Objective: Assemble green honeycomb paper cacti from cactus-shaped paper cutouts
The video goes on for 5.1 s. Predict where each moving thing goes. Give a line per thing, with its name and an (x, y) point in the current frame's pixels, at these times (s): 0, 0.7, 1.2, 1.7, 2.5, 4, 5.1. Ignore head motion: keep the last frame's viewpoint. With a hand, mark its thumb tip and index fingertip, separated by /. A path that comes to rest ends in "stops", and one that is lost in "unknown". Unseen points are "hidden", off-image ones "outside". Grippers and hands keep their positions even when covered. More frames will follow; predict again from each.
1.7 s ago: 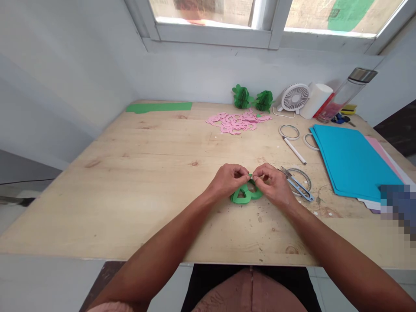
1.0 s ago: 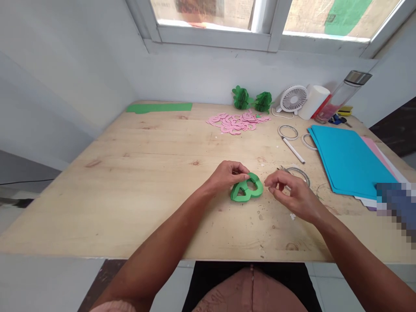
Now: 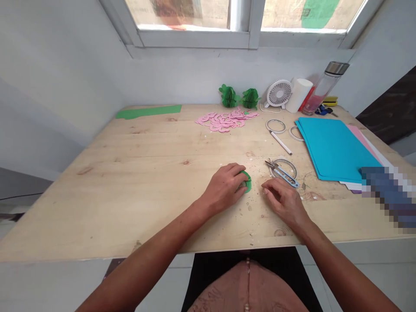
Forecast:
left hand: (245, 186)/(248, 184) (234, 190)/(240, 176) (235, 195)/(244, 189) (235, 199)/(244, 195) (228, 188)/(238, 183) (229, 169)/(232, 169) (232, 173)/(231, 173)
right hand: (266, 191)/(263, 191) (261, 186)/(254, 178) (259, 187)/(249, 187) (259, 196)/(247, 190) (269, 190)/(255, 181) (250, 168)/(252, 170) (279, 151)/(277, 150)

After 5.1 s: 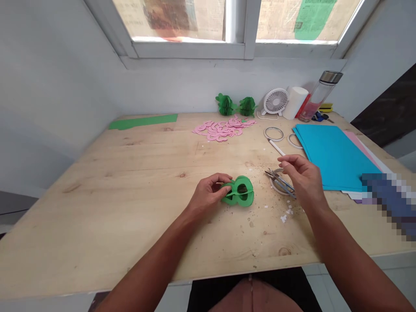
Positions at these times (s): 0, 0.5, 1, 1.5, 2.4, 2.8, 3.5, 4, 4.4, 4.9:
green honeycomb paper cactus: (239, 192) (238, 200) stops
blue-handled thread snips: (280, 182) (280, 182) (281, 180) (280, 180) (268, 180) (269, 180) (269, 180) (267, 181) (273, 177) (271, 181)
left hand: (232, 188)/(231, 187) (233, 192)/(230, 193) (232, 193)/(231, 191) (231, 191)/(232, 187) (234, 181)/(235, 180) (243, 177)/(245, 175) (247, 176)/(250, 182) (243, 176)/(247, 181) (238, 176)/(239, 179) (245, 178)/(249, 177)
right hand: (280, 163)/(277, 161) (289, 170)/(287, 171) (287, 180)/(284, 178) (283, 179)/(281, 175) (271, 182)/(267, 175) (272, 183)/(265, 176) (272, 183)/(265, 177) (271, 183)/(264, 179) (276, 179)/(270, 176) (274, 184)/(268, 180)

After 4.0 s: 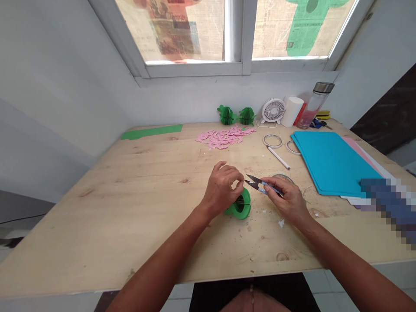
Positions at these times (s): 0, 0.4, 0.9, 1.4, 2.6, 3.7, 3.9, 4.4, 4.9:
blue-handled thread snips: (263, 185) (269, 182) (266, 186) (265, 188) (280, 184) (283, 189) stops
left hand: (240, 181)/(244, 185) (235, 181)/(236, 183) (241, 182)/(246, 182) (241, 181)/(245, 186) (225, 204)/(227, 207) (234, 193)/(238, 196) (236, 196)/(239, 199) (238, 199)/(239, 204) (239, 199)/(240, 204)
right hand: (266, 187)/(260, 183) (271, 183)/(267, 180) (269, 188)/(264, 185) (268, 189)/(262, 185) (283, 184)/(280, 182) (253, 199)/(249, 201) (251, 199)/(247, 201) (249, 200)/(245, 203) (247, 200)/(243, 203)

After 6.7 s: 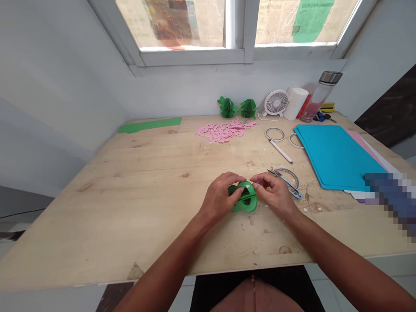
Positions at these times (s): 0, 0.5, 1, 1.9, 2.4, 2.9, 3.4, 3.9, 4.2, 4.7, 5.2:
green honeycomb paper cactus: (244, 197) (242, 197) (241, 206) (243, 203) (244, 201) (245, 200) (245, 201) (243, 199) (242, 201) (242, 202) (243, 203)
left hand: (240, 188)/(247, 183) (239, 189)/(242, 185) (242, 191)/(239, 193) (244, 193)/(242, 190) (243, 193)/(244, 192) (241, 194)/(243, 191) (244, 195)/(241, 198) (240, 190)/(243, 194) (240, 191)/(243, 195) (241, 192)/(244, 196) (242, 193)/(248, 196)
right hand: (253, 185)/(250, 183) (253, 188)/(247, 184) (250, 191)/(245, 185) (251, 193)/(244, 182) (252, 193)/(244, 182) (253, 191)/(245, 181) (252, 191)/(244, 182) (253, 189)/(251, 191) (252, 192)/(248, 195) stops

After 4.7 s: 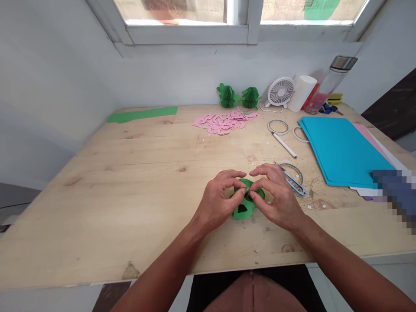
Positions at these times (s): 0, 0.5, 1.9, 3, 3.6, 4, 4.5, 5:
right hand: (255, 192)/(252, 194) (253, 192)/(254, 194) (252, 191)/(252, 193) (266, 187)/(265, 192) (261, 200)/(260, 205) (257, 198)/(255, 204) (254, 194)/(256, 203) (263, 195)/(263, 203)

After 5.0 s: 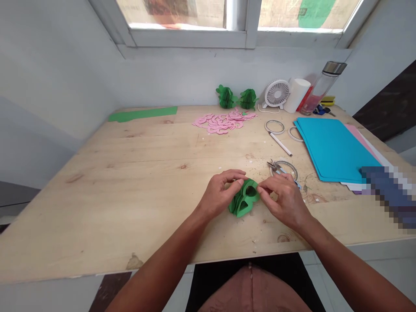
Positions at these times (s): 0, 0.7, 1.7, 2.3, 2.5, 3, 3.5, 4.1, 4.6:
green honeycomb paper cactus: (244, 198) (249, 199) (255, 194) stops
left hand: (243, 182)/(250, 183) (246, 185)/(250, 183) (244, 180)/(243, 176) (247, 184)/(247, 176) (248, 186)/(247, 178) (247, 188)/(249, 180) (247, 188)/(249, 179) (246, 187)/(247, 179) (239, 177)/(241, 175)
right hand: (260, 188)/(259, 196) (250, 193)/(255, 204) (256, 181)/(257, 191) (249, 190)/(252, 193) (253, 186)/(253, 193) (261, 179)/(258, 178) (280, 169)/(276, 168) (281, 176)/(285, 174) (276, 178)/(278, 178)

